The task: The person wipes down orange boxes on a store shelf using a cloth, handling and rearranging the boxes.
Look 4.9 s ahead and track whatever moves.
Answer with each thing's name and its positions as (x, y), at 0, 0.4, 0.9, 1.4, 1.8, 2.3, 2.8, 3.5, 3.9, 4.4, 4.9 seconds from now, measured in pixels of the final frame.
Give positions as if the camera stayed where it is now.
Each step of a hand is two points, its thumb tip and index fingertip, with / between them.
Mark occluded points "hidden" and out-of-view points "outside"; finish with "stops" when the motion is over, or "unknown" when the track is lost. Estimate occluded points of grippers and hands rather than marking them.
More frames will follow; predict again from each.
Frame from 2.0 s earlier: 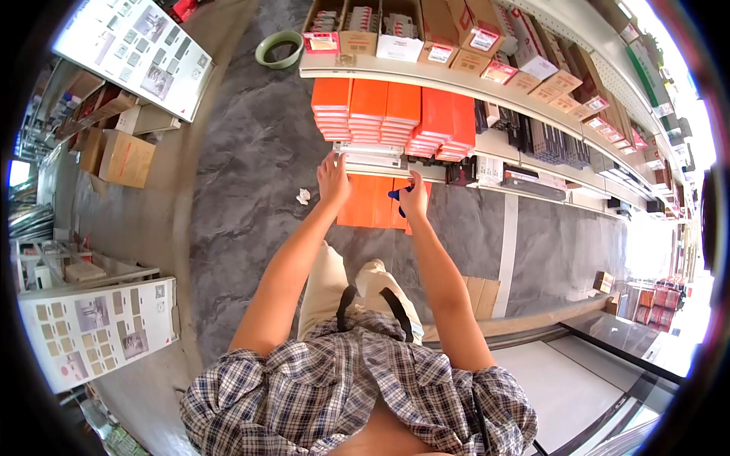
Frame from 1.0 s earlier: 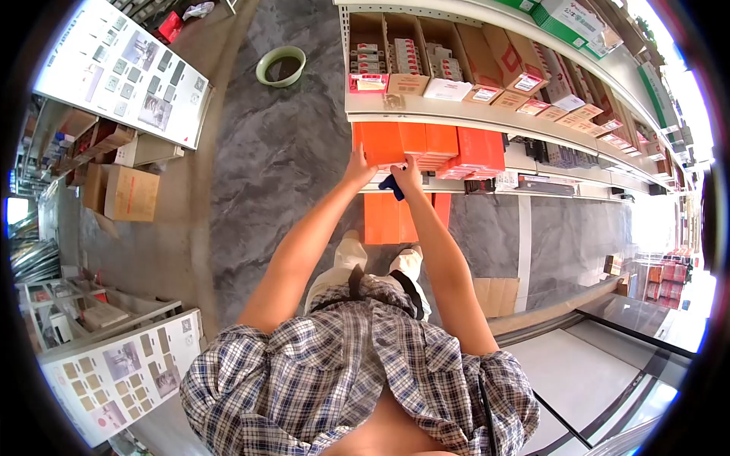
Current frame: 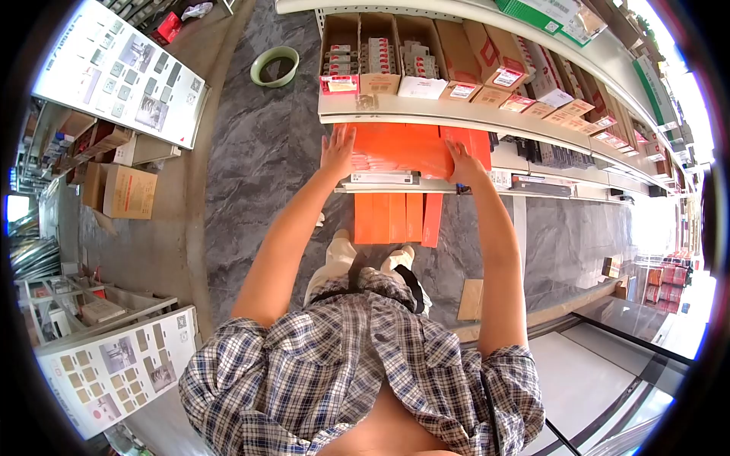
blue cloth: (435, 181) (460, 180) (375, 137) (382, 132) (384, 133) (352, 133) (379, 142) (436, 146) (461, 150) (418, 133) (403, 132)
long orange box: (398, 149) (411, 144) (406, 144) (400, 144) (399, 142) (402, 144) (401, 142) (410, 144) (419, 146) stops
left hand: (351, 162)/(351, 125) (364, 166)/(362, 126) (362, 167)/(354, 126) (358, 168)/(349, 126) (359, 168)/(347, 124) (358, 165)/(348, 128) (358, 165)/(358, 126) (380, 172)/(390, 136) (395, 167)/(405, 140) (394, 166)/(395, 134) (394, 166)/(394, 135)
right hand: (446, 183)/(449, 139) (458, 164)/(458, 144) (375, 144)/(379, 131) (380, 147)/(383, 129) (386, 144)/(387, 128) (353, 149)/(353, 132) (383, 159)/(383, 143) (430, 162)/(436, 145) (455, 163)/(463, 149) (422, 150)/(422, 133) (408, 146)/(404, 131)

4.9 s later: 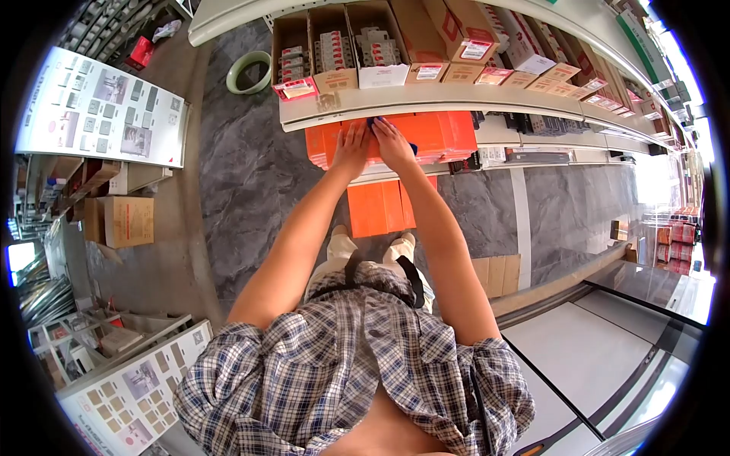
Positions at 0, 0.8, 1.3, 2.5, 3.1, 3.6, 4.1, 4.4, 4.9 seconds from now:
blue cloth: (374, 124) (422, 183) hidden (397, 229) (392, 226) (420, 200) (452, 172) (455, 180) (467, 183)
long orange box: (386, 137) (383, 162) (379, 212) (398, 207) (406, 205) stops
long coral-red box: hidden (433, 127) (433, 127) (433, 127) (433, 127) (433, 127) (435, 129) (436, 132) (454, 134)
left hand: (370, 161)/(365, 129) (367, 182)/(367, 142) (360, 226)/(381, 199) (384, 228)/(380, 220) (386, 229)/(381, 218) (363, 197)/(359, 178) (434, 169)/(419, 146) (452, 158)/(415, 144) (444, 169)/(419, 141)
right hand: (381, 138)/(375, 123) (421, 174)/(431, 163) (385, 249)/(397, 211) (396, 224)/(409, 211) (395, 221)/(395, 211) (423, 181)/(441, 167) (446, 155)/(454, 136) (448, 160)/(446, 147) (476, 164)/(475, 159)

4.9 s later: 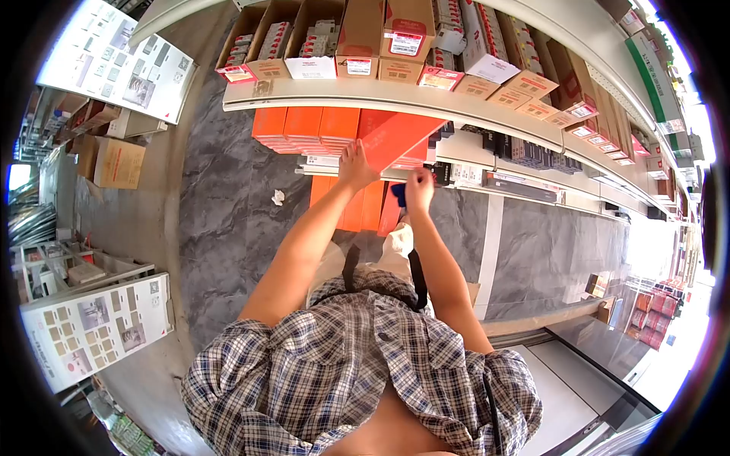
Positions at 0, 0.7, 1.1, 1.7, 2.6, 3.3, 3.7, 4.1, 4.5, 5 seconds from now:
blue cloth: (399, 193) (396, 158) (369, 154) (385, 140) (371, 147) (354, 167) (420, 151) (420, 151) (417, 150) (412, 149)
long coral-red box: (396, 138) (413, 154) (411, 152) (410, 152) (412, 152) (413, 153) (415, 151) (416, 149) (373, 145) (361, 144)
left hand: (378, 172)/(357, 139) (364, 175)/(363, 139) (365, 172)/(354, 137) (366, 175)/(351, 135) (368, 173)/(355, 136) (344, 170)/(357, 138) (366, 178)/(369, 145) (396, 172)/(400, 136) (350, 165)/(356, 131) (337, 165)/(350, 131)
right hand: (412, 173)/(415, 169) (397, 156)/(400, 143) (371, 157)/(373, 139) (384, 148)/(385, 132) (377, 155)/(374, 139) (357, 176)/(353, 158) (421, 160)/(423, 144) (421, 161)/(423, 144) unknown

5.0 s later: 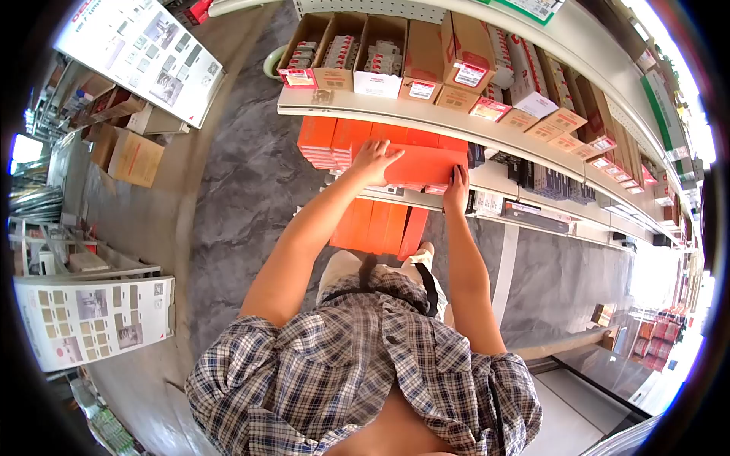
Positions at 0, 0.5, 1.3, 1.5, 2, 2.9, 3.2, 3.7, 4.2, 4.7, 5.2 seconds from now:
blue cloth: (455, 173) (452, 170) (469, 174) (425, 176) (408, 257) (421, 263) (409, 251) (405, 252) (418, 251) (391, 191) (396, 190)
long coral-red box: (411, 164) (411, 166) (414, 167) (410, 169) (404, 230) (417, 251) (403, 242) (398, 233) stops
left hand: (385, 182)/(402, 151) (381, 178)/(403, 151) (381, 176)/(405, 151) (381, 178)/(403, 155) (381, 246)/(396, 220) (405, 264)/(392, 257) (393, 250)/(384, 248) (390, 252)/(385, 250) (393, 231)/(385, 214) (359, 183)/(359, 157) (373, 167)/(368, 148)
right hand: (451, 178)/(455, 166) (449, 176)/(455, 163) (458, 185)/(465, 171) (419, 191)/(418, 180) (418, 234)/(409, 238) (418, 250)/(419, 252) (406, 241)/(408, 243) (408, 241)/(411, 239) (420, 235)/(424, 232) (390, 170)/(409, 158) (390, 172)/(400, 165)

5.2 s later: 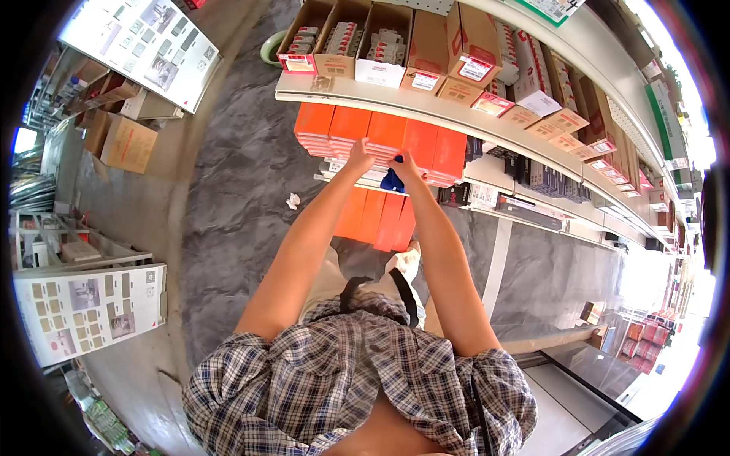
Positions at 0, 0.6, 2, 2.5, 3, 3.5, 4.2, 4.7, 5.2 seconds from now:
blue cloth: (392, 180) (396, 196) (449, 177) (416, 148) (471, 153) (432, 138) (391, 137) (400, 140) (383, 149)
long orange box: (386, 131) (402, 144) (436, 157) (431, 157) stops
left hand: (370, 156)/(366, 137) (394, 168)/(386, 156) (404, 177)/(403, 137) (385, 172)/(388, 136) (385, 174)/(390, 136) (384, 174)/(389, 136) (385, 174)/(373, 140) (383, 173)/(370, 139) (367, 155)/(381, 138)
right hand: (387, 162)/(397, 155) (395, 175)/(402, 164) (448, 171)/(462, 167) (398, 164)/(404, 152) (456, 164)/(464, 150) (426, 152)/(423, 142) (395, 149)/(394, 133) (403, 158)/(402, 140) (384, 172)/(380, 154)

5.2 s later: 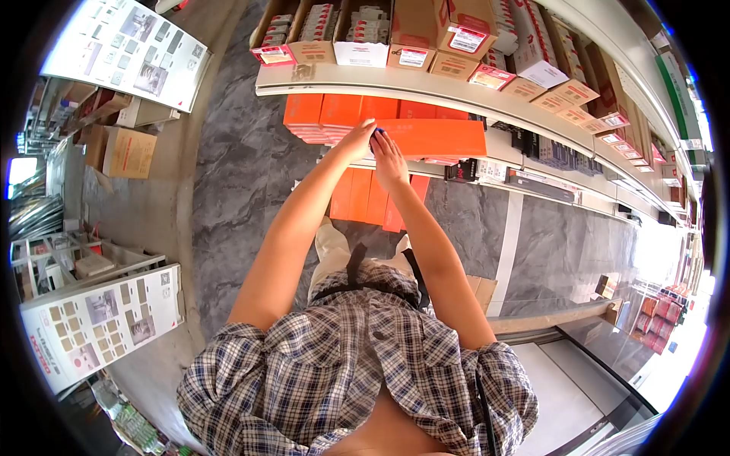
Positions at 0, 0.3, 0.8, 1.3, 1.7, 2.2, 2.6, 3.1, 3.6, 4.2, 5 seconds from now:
blue cloth: (378, 133) (440, 137) (422, 135) (441, 139) (453, 136) (430, 126) (414, 122) (451, 201) (408, 240) (449, 263) (418, 215)
long orange box: (429, 138) (429, 139) (431, 139) (431, 137) (405, 143) (404, 143) (404, 142) (406, 155) (409, 211) (439, 248) (416, 202)
left hand: (361, 140)/(375, 121) (363, 141)/(375, 123) (371, 141)/(373, 125) (415, 156)/(430, 124) (390, 168)/(403, 132) (390, 168)/(404, 130) (391, 165)/(403, 132) (399, 180)/(402, 142) (397, 231)/(396, 199) (436, 249)/(430, 240) (410, 208)/(408, 199)
right hand: (381, 157)/(375, 138) (436, 156)/(440, 137) (424, 158)/(423, 137) (437, 160)/(435, 142) (449, 154)/(450, 137) (431, 145)/(429, 127) (414, 143)/(408, 127) (465, 188)/(466, 189) (415, 216)/(410, 218) (448, 247)/(445, 247) (420, 206)/(423, 203)

